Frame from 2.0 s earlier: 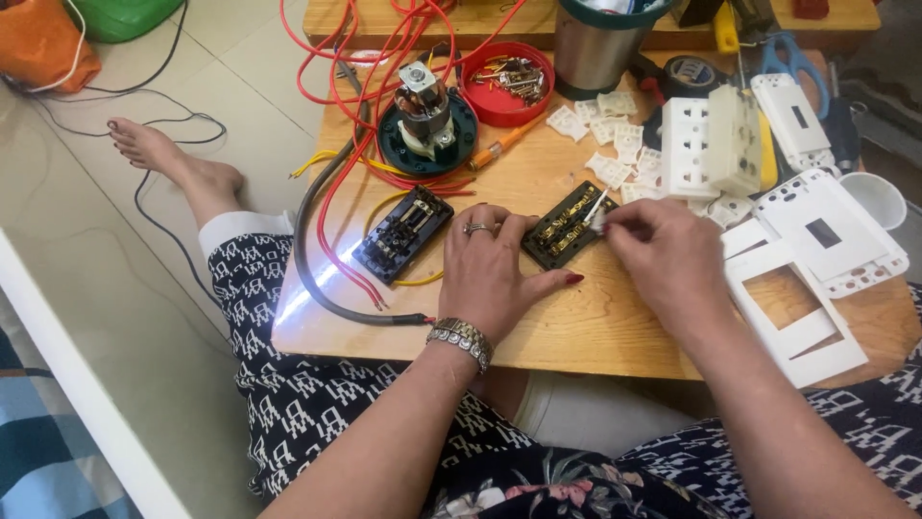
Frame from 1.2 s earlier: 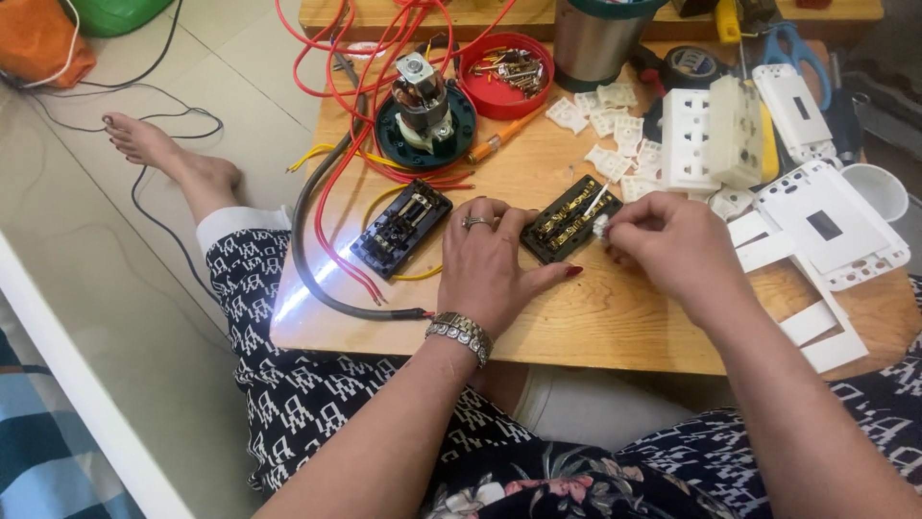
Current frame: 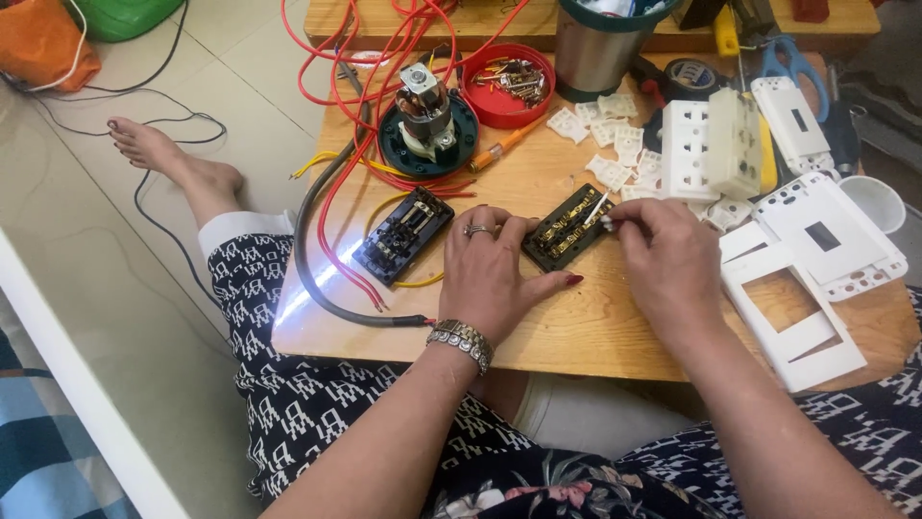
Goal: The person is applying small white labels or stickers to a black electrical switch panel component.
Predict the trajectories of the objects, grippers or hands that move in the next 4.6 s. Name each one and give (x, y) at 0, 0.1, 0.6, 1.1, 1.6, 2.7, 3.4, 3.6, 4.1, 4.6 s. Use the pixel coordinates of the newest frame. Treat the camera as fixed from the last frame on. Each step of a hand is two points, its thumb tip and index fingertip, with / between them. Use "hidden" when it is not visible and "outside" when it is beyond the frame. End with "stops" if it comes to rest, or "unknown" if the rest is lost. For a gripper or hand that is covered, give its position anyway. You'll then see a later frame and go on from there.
small crumpled white wad: (606, 221) (605, 221) (612, 217) (611, 213) (617, 210) (573, 247) (574, 249) (568, 255) (604, 210) (592, 241)
left hand: (573, 278)/(532, 228) (573, 277)/(532, 228) (572, 275)/(532, 227) (572, 274)/(532, 226) (571, 274)/(531, 226) (572, 274)/(531, 226) (576, 273)/(532, 224) (573, 272)/(530, 224) (572, 282)/(538, 224) (580, 277)/(547, 216)
right hand: (631, 228)/(612, 216) (622, 230)/(612, 219) (619, 231)/(631, 199) (627, 229)/(621, 204) (630, 223)/(625, 207) (581, 256)/(580, 253) (581, 257)/(581, 252) (577, 263)/(579, 257) (614, 222)/(611, 212) (602, 255)/(600, 245)

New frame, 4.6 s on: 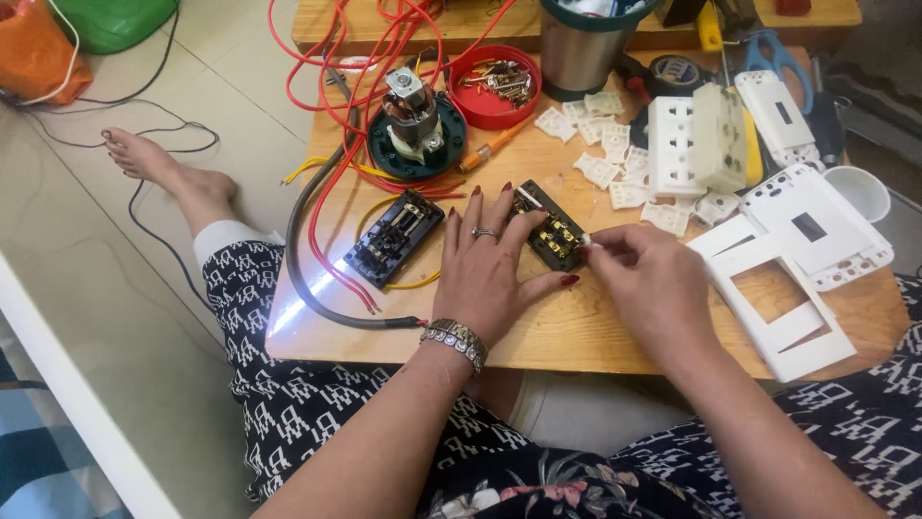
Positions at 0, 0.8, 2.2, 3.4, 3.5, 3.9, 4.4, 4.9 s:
black socket panel with brass contacts: (550, 226) (549, 226) (550, 227) (552, 226) (551, 225) (549, 227) (565, 228) (572, 233)
small crumpled white wad: (586, 241) (587, 241) (590, 245) (591, 247) (595, 243) (602, 236) (610, 227) (620, 235)
left hand: (576, 277)/(541, 217) (577, 275)/(544, 215) (574, 277)/(545, 217) (577, 275)/(544, 215) (578, 274)/(545, 216) (576, 277)/(543, 217) (567, 273)/(542, 202) (551, 267)/(526, 227)
right hand: (597, 255)/(594, 244) (601, 250)/(602, 246) (596, 253)/(599, 253) (603, 255)/(600, 251) (603, 251)/(604, 246) (584, 260)/(586, 254) (618, 234)/(618, 227) (628, 243)/(631, 238)

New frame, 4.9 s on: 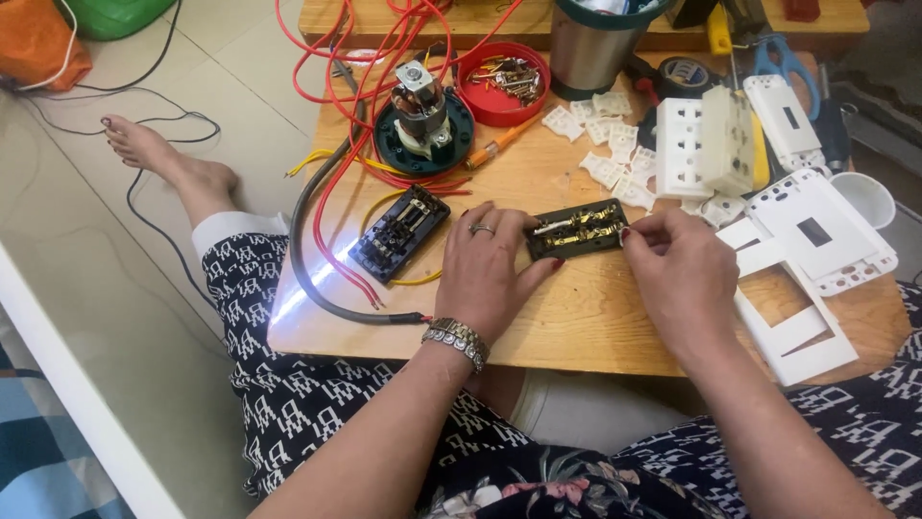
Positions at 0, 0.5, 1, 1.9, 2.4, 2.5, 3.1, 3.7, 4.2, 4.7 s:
small crumpled white wad: (624, 234) (613, 233) (616, 234) (608, 230) (598, 235) (592, 235) (607, 227) (602, 233) (604, 234) (610, 234)
right hand: (632, 242)/(635, 236) (622, 241)/(622, 234) (627, 238)/(618, 227) (620, 241)/(621, 235) (605, 245)/(604, 241) (602, 246)/(602, 240) (621, 246)/(621, 230) (614, 244)/(615, 238) (613, 249)/(623, 230) (623, 243)/(617, 235)

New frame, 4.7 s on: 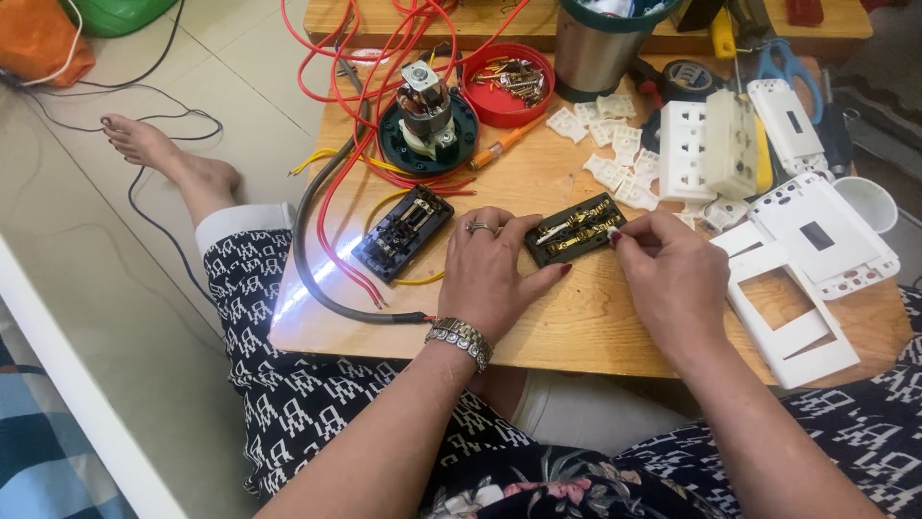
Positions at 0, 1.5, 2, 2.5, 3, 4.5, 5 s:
small crumpled white wad: (614, 235) (575, 242) (572, 243) (577, 233) (579, 232) hidden (601, 238)
right hand: (627, 245)/(620, 236) (584, 249)/(583, 245) (579, 249)/(583, 249) (581, 241)/(596, 224) (586, 243)/(604, 218) (614, 229)/(625, 221) (607, 249)/(620, 233)

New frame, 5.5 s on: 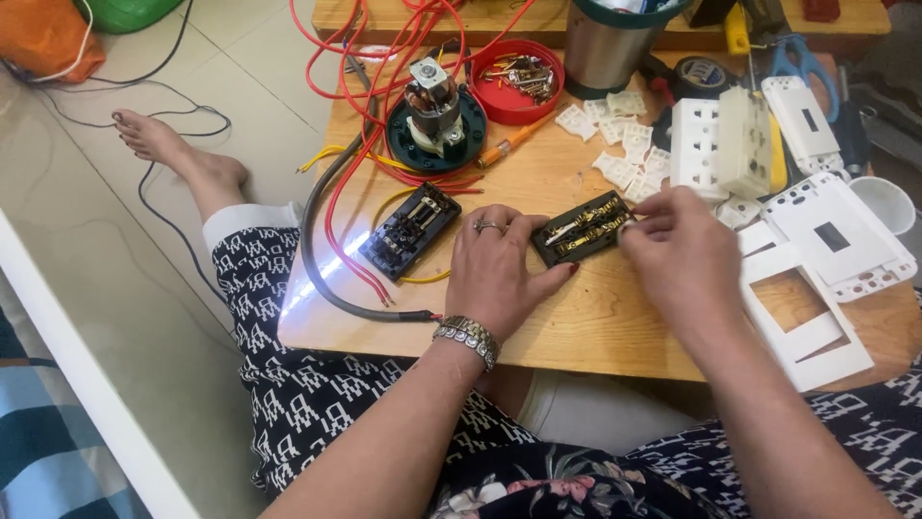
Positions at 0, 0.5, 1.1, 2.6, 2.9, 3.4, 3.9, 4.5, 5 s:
small crumpled white wad: (627, 226) (629, 239) (616, 234) (641, 247) (642, 234) (634, 226) (578, 252) (579, 242) (585, 248)
right hand: (634, 237)/(640, 218) (640, 255)/(634, 229) (634, 245)/(628, 236) (653, 254)/(655, 253) (655, 245)/(655, 231) (645, 236)/(641, 233) (579, 262)/(584, 258) (590, 250)/(588, 245) (591, 252)/(597, 249)

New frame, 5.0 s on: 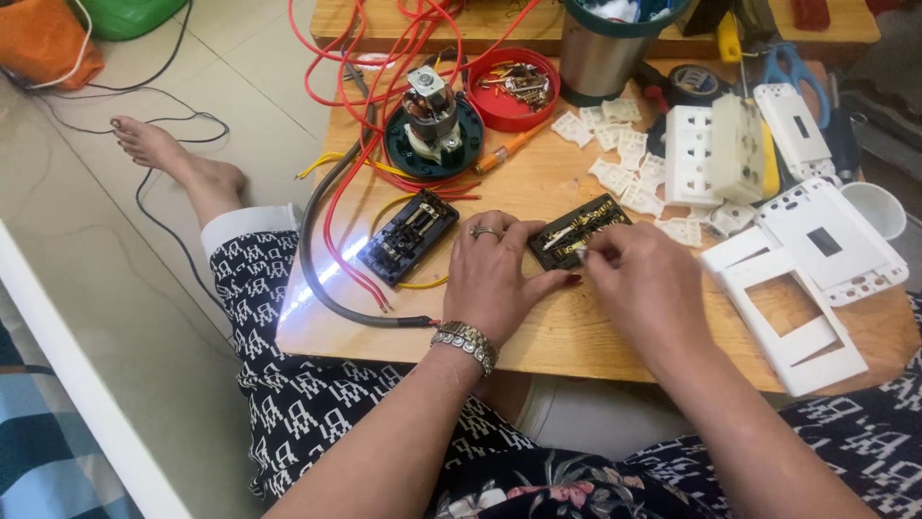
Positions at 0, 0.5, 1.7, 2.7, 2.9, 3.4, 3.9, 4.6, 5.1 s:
black socket panel with brass contacts: (579, 234) (578, 235) (582, 235) (585, 232) (585, 231) (559, 224) (533, 227) (557, 226) (566, 222)
small crumpled white wad: (582, 254) (577, 253) (585, 254) (589, 259) (645, 247) (621, 228) (590, 226) (604, 195) (609, 191)
left hand: (570, 277)/(537, 228) (570, 279)/(538, 229) (580, 285)/(539, 230) (569, 279)/(544, 229) (570, 280)/(542, 229) (530, 275)/(521, 218) (497, 271)/(503, 210) (517, 262)/(531, 236) (528, 251)/(536, 231)
right hand: (588, 258)/(594, 254) (596, 256)/(586, 251) (593, 261)/(592, 253) (601, 267)/(602, 260) (656, 253)/(658, 247) (666, 220)/(666, 222) (597, 235)/(601, 223) (627, 206)/(610, 191) (628, 191)/(617, 183)

